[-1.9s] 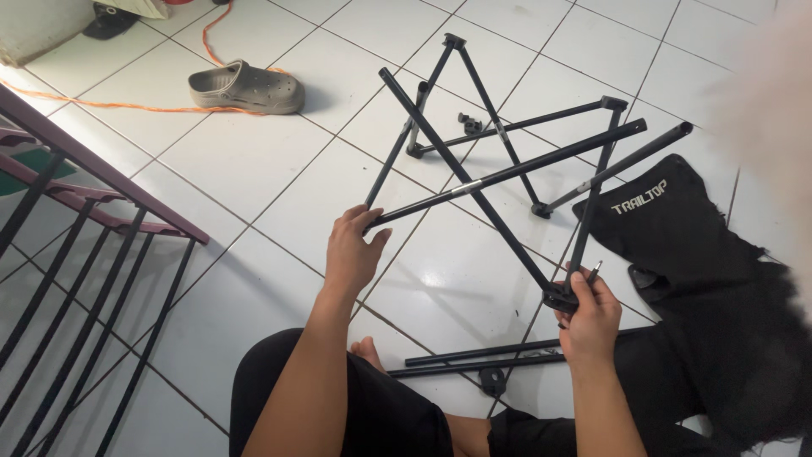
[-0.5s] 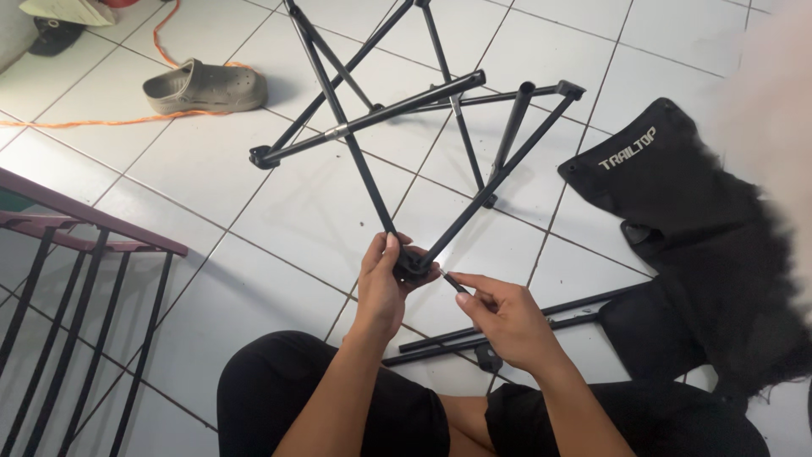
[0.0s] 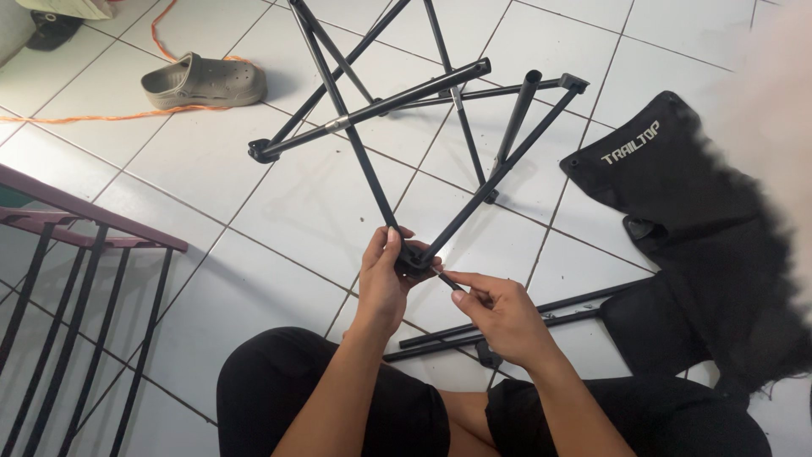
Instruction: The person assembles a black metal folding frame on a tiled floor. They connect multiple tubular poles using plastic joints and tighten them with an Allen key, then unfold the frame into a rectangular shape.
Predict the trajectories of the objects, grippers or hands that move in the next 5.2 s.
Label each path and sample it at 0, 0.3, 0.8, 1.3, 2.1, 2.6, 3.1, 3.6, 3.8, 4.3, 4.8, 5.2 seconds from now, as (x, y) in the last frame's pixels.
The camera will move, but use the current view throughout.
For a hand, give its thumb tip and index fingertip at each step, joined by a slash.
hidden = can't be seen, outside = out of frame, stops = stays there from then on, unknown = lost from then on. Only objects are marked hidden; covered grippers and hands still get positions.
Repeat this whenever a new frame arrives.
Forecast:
black metal folding frame: (345, 121) (347, 123) (355, 131) (355, 134) (350, 135) (349, 133) (349, 135) (346, 134) (350, 135) (351, 132) (353, 137) (355, 140)
small black-handled screwdriver: (455, 288) (465, 298) (452, 282) (459, 281) (449, 280) (450, 277) (446, 276) (444, 276) (451, 285) (452, 280) (461, 268) (447, 264)
right hand: (454, 295)/(444, 274) (456, 285)/(432, 293) (450, 268)/(452, 295) (448, 272)/(450, 295) (438, 278)/(451, 285) (440, 278)/(451, 281) (435, 281)/(452, 283) (436, 284)/(452, 282) (445, 263)/(437, 286) (443, 261)/(440, 285) (442, 264)/(437, 287) (428, 265)/(433, 275)

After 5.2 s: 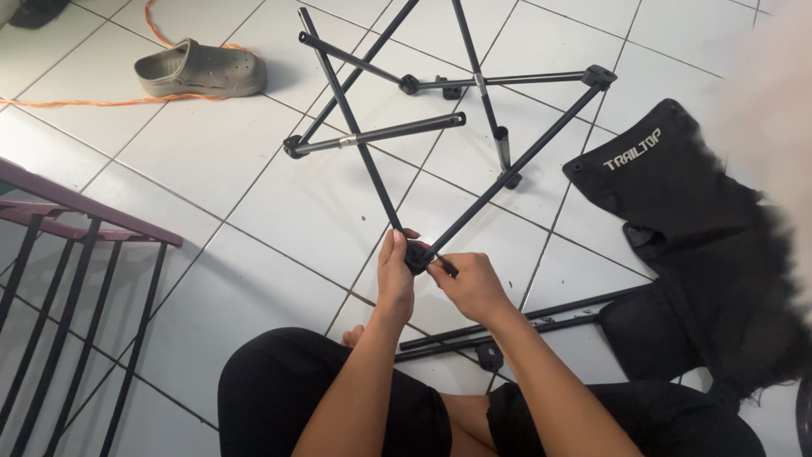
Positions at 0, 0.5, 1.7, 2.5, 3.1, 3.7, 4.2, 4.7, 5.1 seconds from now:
small black-handled screwdriver: (448, 267) (448, 277) (453, 290) (453, 286) (451, 282) (450, 278) (449, 283) (446, 286) (453, 273)
right hand: (430, 267)/(434, 277) (448, 283)/(435, 289) (446, 271)/(438, 298) (449, 276)/(431, 290) (441, 278)/(454, 282) (441, 281)/(460, 278) (445, 277)/(454, 286) (439, 286)/(456, 277) (436, 268)/(443, 288)

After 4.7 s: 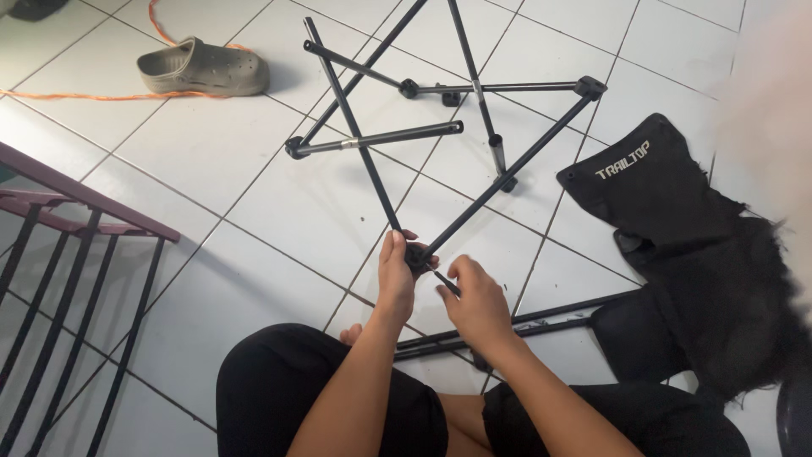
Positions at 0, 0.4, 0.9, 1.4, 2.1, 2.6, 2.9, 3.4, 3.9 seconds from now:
black metal folding frame: (360, 142) (367, 146) (377, 138) stops
small black-handled screwdriver: (448, 284) (455, 272) (445, 270) (440, 257) (446, 259) (444, 269) (447, 263) (451, 268) (449, 271)
right hand: (441, 285)/(458, 276) (438, 268)/(445, 287) (433, 273)/(442, 276) (433, 270)/(441, 282) (435, 267)/(440, 284) (433, 273)/(442, 266) (437, 269)/(446, 273) (435, 271)/(443, 283) (432, 269)/(438, 281)

